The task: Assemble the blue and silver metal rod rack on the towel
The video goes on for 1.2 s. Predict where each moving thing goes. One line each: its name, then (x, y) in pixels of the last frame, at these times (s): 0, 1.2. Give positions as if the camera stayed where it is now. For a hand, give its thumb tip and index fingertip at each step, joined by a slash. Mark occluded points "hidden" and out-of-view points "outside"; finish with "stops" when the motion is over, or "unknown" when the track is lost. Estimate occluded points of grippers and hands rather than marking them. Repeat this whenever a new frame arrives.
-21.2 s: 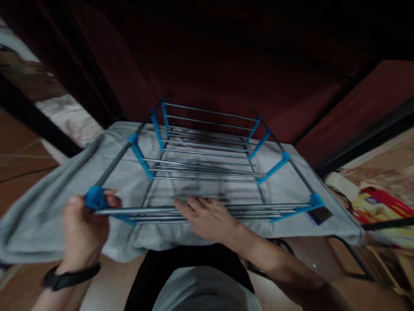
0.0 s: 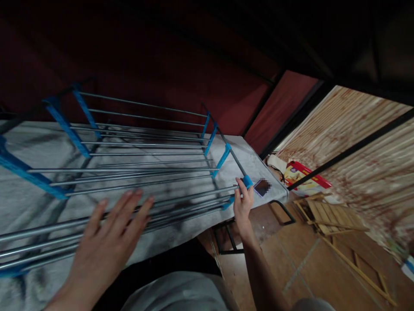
blue and silver metal rod rack: (142, 169) (153, 168)
left hand: (142, 222)/(153, 201) (155, 209)/(178, 195)
right hand: (238, 190)/(236, 181) (252, 185)/(244, 185)

